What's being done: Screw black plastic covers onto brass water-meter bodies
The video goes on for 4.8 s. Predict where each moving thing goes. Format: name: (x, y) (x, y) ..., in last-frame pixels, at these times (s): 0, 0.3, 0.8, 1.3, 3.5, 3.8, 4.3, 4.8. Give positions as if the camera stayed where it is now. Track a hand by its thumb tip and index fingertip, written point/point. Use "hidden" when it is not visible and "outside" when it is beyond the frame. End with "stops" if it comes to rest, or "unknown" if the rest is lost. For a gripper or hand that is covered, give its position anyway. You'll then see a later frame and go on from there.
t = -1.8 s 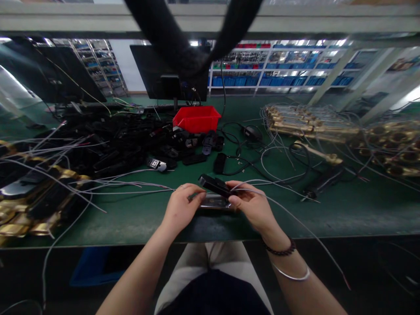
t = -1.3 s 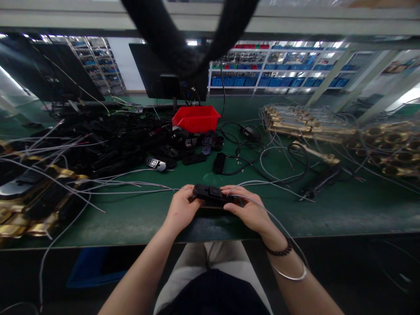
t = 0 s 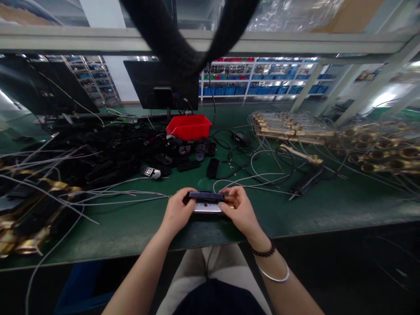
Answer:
black plastic cover: (207, 197) (207, 201) (206, 204) (205, 205) hidden hidden hidden (204, 206)
left hand: (193, 198)/(199, 194) (191, 202)/(200, 196) (191, 207)/(200, 200) (191, 199)/(196, 191) unknown
right hand: (220, 204)/(228, 194) (220, 205)/(217, 199) (215, 214)/(216, 207) (217, 216)/(214, 209) unknown

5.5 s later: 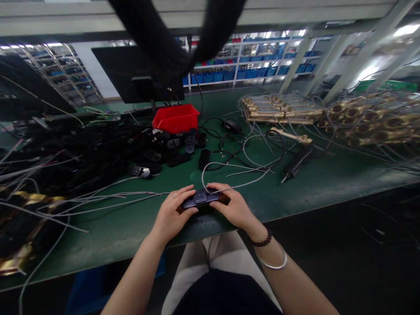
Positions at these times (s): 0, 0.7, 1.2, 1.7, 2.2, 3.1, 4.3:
black plastic cover: (200, 199) (202, 199) (199, 199) (199, 199) (199, 199) (197, 199) (188, 201)
brass water-meter body with wires: (201, 205) (202, 205) (199, 205) (199, 205) (199, 205) (196, 206) (188, 208)
left hand: (195, 207)/(197, 193) (195, 206)/(195, 190) (166, 170)/(169, 164) (169, 175)/(173, 173) (170, 175)/(174, 173) (189, 195)/(193, 196) (182, 183)/(185, 186)
right hand: (210, 202)/(205, 187) (209, 204)/(207, 186) (230, 160)/(227, 160) (227, 166)/(226, 165) (228, 165)/(227, 165) (209, 195)/(208, 198) (198, 197)/(197, 198)

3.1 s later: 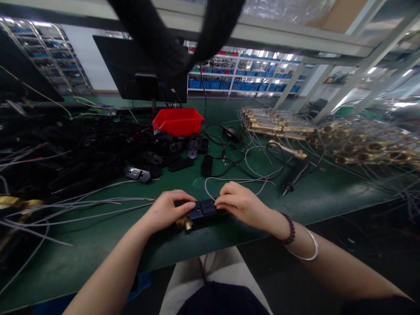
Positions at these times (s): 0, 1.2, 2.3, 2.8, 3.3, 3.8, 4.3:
black plastic cover: (204, 209) (195, 211) (206, 210) (206, 209) (204, 211) (206, 212) (207, 213)
black electric screwdriver: (295, 176) (295, 176) (315, 176) (323, 154) (252, 143) (277, 141) (233, 143)
left hand: (195, 204)/(198, 205) (186, 191)/(189, 194) (195, 207)/(199, 201) (204, 220)/(207, 200) (205, 220)/(210, 203) (205, 222)/(211, 204) (207, 223)/(209, 214)
right hand: (217, 205)/(215, 208) (205, 207)/(204, 208) (315, 160)/(309, 164) (284, 164)/(288, 143) (221, 166)/(229, 153) (239, 154)/(242, 131) (208, 163)/(212, 146)

